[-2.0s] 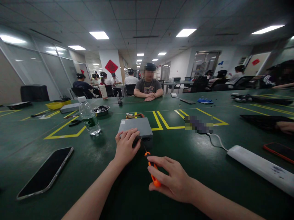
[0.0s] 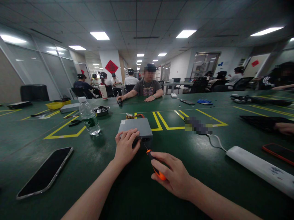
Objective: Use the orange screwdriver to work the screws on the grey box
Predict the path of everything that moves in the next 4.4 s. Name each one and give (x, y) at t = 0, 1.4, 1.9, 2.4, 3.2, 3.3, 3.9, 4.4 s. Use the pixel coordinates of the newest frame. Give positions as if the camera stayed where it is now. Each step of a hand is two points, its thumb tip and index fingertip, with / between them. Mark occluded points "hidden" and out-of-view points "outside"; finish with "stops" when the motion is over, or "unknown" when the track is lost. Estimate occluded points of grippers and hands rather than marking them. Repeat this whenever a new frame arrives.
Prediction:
orange and black screwdriver: (154, 162) (152, 164) (152, 165) (153, 164) (155, 161) (155, 161) (166, 160) (166, 161)
right hand: (155, 175)/(151, 164) (155, 175)/(148, 167) (154, 179)/(147, 169) (156, 174)/(148, 165) (155, 169)/(153, 162) (155, 170)/(153, 163) (167, 166)/(164, 163) (167, 167)/(164, 163)

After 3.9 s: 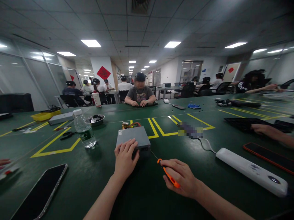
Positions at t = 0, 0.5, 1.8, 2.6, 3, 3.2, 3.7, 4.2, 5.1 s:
orange and black screwdriver: (166, 170) (165, 171) (160, 175) (160, 177) (160, 176) (158, 174) (158, 177) stops
right hand: (166, 176)/(164, 173) (167, 177)/(164, 173) (165, 194)/(157, 183) (163, 200)/(158, 181) (162, 201)/(158, 179) (162, 196)/(155, 183) (162, 198)/(155, 184) (160, 194)/(154, 181) (165, 199)/(155, 183)

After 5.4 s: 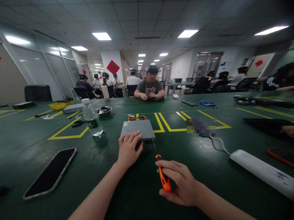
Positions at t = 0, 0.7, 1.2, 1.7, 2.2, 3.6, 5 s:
orange and black screwdriver: (162, 170) (161, 170) (156, 172) (154, 171) (151, 173) (147, 173) (155, 168)
right hand: (165, 193)/(161, 174) (162, 191)/(157, 174) (160, 194)/(153, 180) (158, 193)/(152, 179) (155, 201)/(146, 184) (151, 194)/(144, 187) (155, 178)/(154, 166)

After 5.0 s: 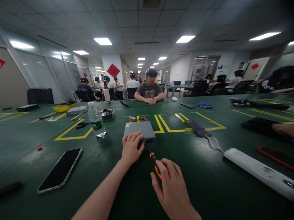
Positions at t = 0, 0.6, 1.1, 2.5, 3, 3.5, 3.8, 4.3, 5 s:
orange and black screwdriver: (156, 163) (154, 162) (155, 162) (167, 163) (166, 163) (164, 162) (163, 163) (163, 164) (160, 163)
right hand: (156, 171)/(155, 162) (156, 168)/(150, 161) (156, 168)/(154, 161) (168, 169)/(166, 162) (167, 169)/(164, 161) (164, 171)/(162, 163) (164, 173)/(161, 163) (162, 173)/(160, 162) (161, 173)/(157, 164)

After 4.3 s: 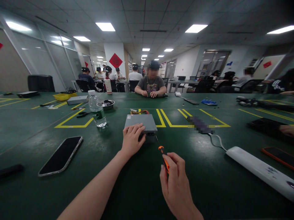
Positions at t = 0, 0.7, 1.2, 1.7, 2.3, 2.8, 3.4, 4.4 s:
orange and black screwdriver: (164, 157) (162, 156) (163, 159) (162, 157) (163, 155) (164, 153) (157, 153) (152, 152)
right hand: (164, 166)/(162, 155) (163, 166)/(159, 157) (163, 165)/(160, 155) (163, 164)/(159, 156) (162, 160)/(162, 153) (164, 158)/(164, 153) (158, 157)/(156, 153) (153, 164)/(150, 157)

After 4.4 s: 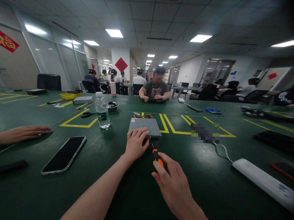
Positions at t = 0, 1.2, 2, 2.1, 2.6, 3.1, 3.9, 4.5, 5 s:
orange and black screwdriver: (158, 158) (157, 162) (155, 165) (155, 165) (156, 165) (157, 165) (155, 166) stops
right hand: (159, 170)/(155, 163) (154, 186)/(155, 175) (157, 187)/(151, 175) (155, 191)/(153, 177) (156, 188)/(156, 177) (156, 189)/(156, 176) (155, 193)/(149, 173) stops

